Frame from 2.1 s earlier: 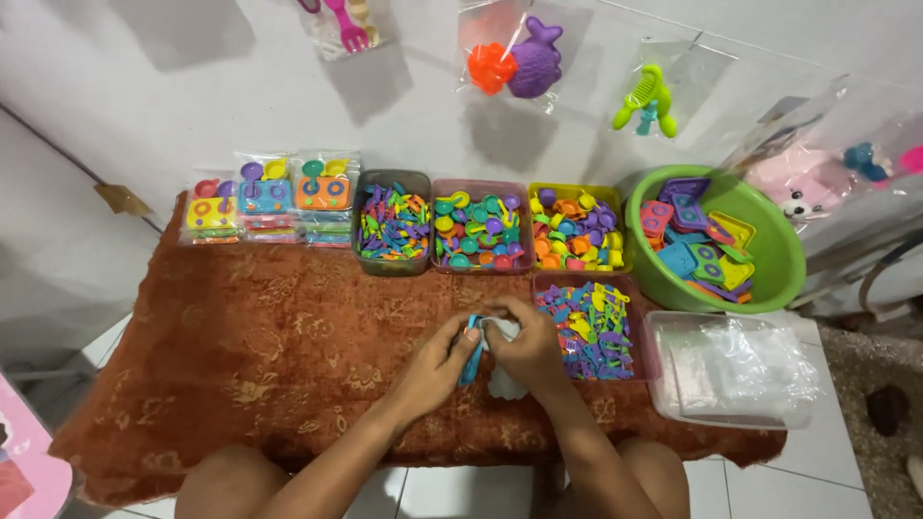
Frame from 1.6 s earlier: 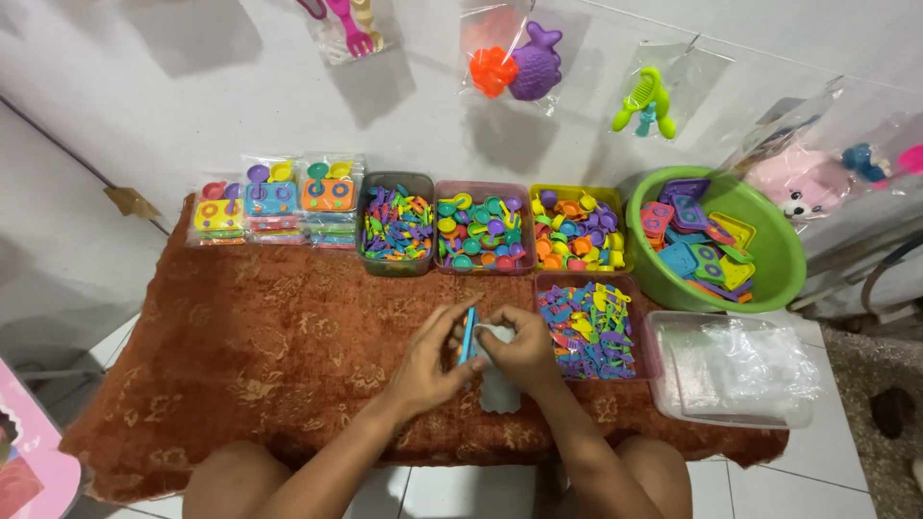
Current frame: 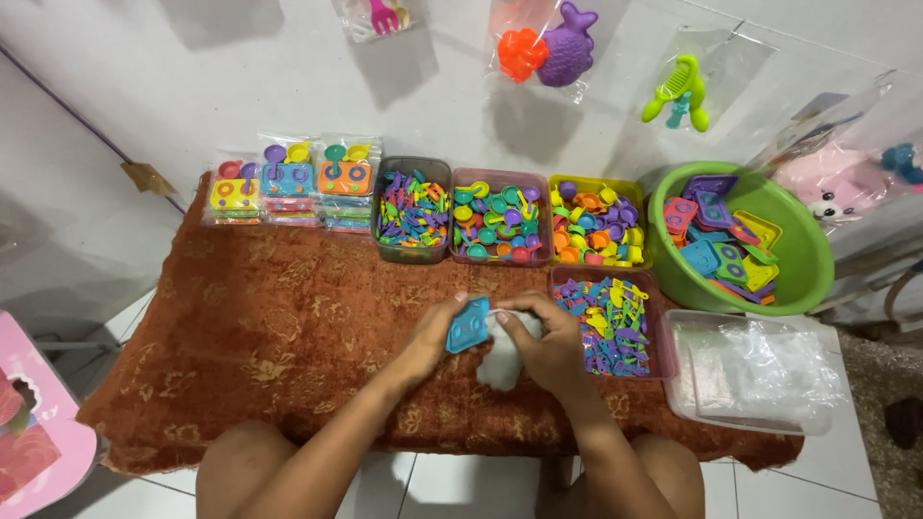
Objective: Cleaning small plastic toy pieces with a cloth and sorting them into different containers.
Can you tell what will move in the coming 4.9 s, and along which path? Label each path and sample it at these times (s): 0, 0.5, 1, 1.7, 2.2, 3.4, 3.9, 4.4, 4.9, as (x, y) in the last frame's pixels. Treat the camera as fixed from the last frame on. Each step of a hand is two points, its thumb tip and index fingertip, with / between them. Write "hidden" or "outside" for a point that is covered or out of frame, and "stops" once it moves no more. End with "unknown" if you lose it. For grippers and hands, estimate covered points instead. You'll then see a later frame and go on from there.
blue toy stove: (467, 326) (471, 345) (469, 317) (473, 334) (475, 327) (477, 308) (456, 296) (482, 314) (462, 308)
purple and white cloth: (505, 350) (485, 365) (470, 367) (494, 354) (496, 334) (498, 291) (475, 295) (491, 301) (474, 309)
left hand: (468, 294)/(492, 313) (474, 311)/(503, 298) (464, 305)/(495, 286) (461, 313)/(496, 294) (484, 315)/(488, 280) (462, 284)/(491, 292) (447, 274)/(477, 281) (482, 298)/(482, 293) (471, 301)/(461, 298)
right hand: (500, 317)/(495, 310) (472, 326)/(483, 328) (458, 344)/(455, 329) (498, 320)/(482, 311) (498, 315)/(490, 298) (511, 305)/(505, 302) (492, 324)/(489, 323) (501, 312)/(493, 286) (489, 330)/(482, 291)

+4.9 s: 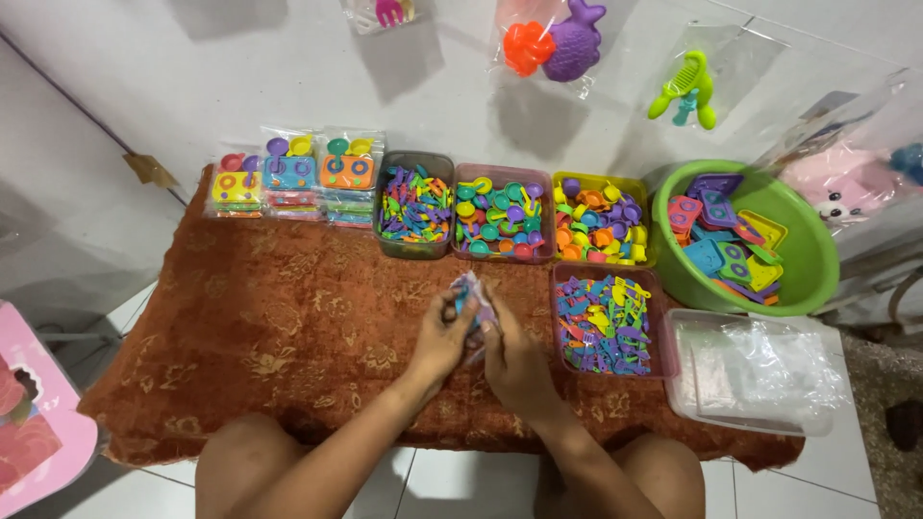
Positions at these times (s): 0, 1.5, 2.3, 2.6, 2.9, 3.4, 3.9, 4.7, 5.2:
blue toy stove: (466, 306) (489, 314) (484, 307) (467, 299) (462, 292) (471, 297) (483, 304) (475, 287) (476, 328)
purple and white cloth: (477, 307) (490, 287) (500, 295) (480, 284) (485, 288) (496, 294) (487, 292) (502, 307) (564, 288)
left hand: (475, 299)/(465, 296) (506, 353)/(488, 276) (479, 317)/(488, 267) (455, 287)/(477, 274) (438, 277)/(470, 270) (457, 288)/(480, 278) (483, 303)/(488, 289) (472, 290)/(470, 260) (464, 301)/(466, 314)
right hand: (492, 328)/(485, 289) (516, 309)/(490, 284) (512, 309)/(493, 276) (502, 317)/(476, 291) (510, 315)/(485, 283) (513, 314)/(499, 280) (504, 322)/(485, 287) (518, 315)/(504, 290) (596, 283)/(591, 263)

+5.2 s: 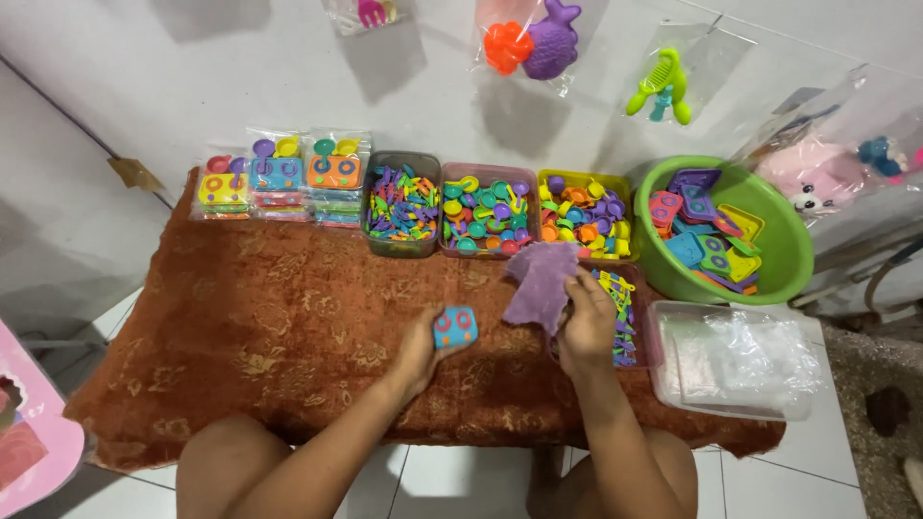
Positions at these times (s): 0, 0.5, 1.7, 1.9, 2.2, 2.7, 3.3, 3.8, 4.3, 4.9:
blue toy stove: (454, 327) hidden (445, 353) stops
purple and white cloth: (539, 285) (495, 317) (446, 315) (440, 312) (435, 306) (435, 303) (444, 316) (451, 317) (457, 321) (448, 317)
small orange toy pot: hidden hidden hidden hidden (451, 277) (424, 284) hidden hidden hidden (452, 297)
left hand: (443, 301)/(446, 314) (501, 317)/(480, 270) (364, 292)/(356, 279) (363, 294)/(358, 285) (381, 302)/(380, 298) (427, 258)/(436, 260) (442, 285)/(447, 284) (449, 282)/(456, 283) (450, 287)/(458, 288) (442, 288)/(448, 299)
right hand: (570, 280)/(565, 260) (556, 294)/(547, 280) (594, 234)/(595, 234) (583, 219)/(585, 217) (445, 292)/(451, 265) (484, 295)/(478, 275) (436, 312)/(451, 310) (453, 306)/(454, 315) (465, 302)/(465, 308) (452, 298)/(451, 300)

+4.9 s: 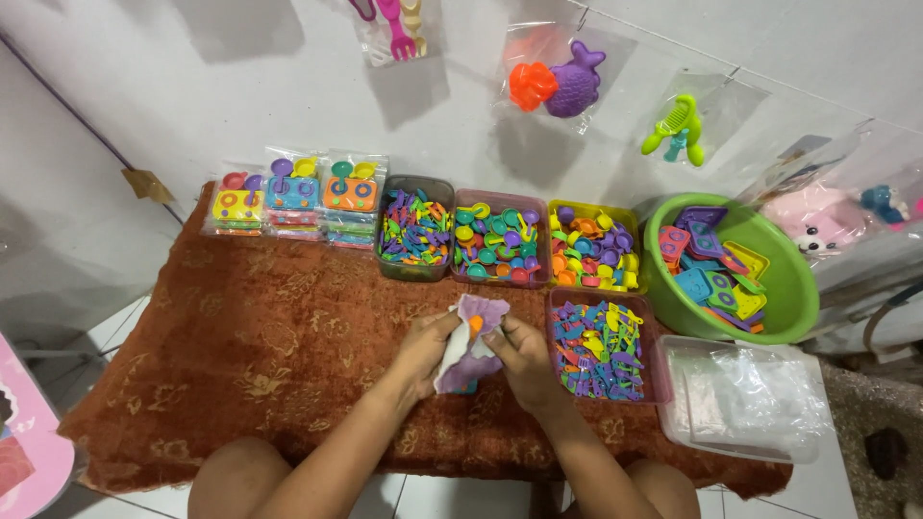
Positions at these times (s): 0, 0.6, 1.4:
right hand: (479, 326)/(478, 329) (475, 338)/(478, 339) (501, 314)/(490, 337)

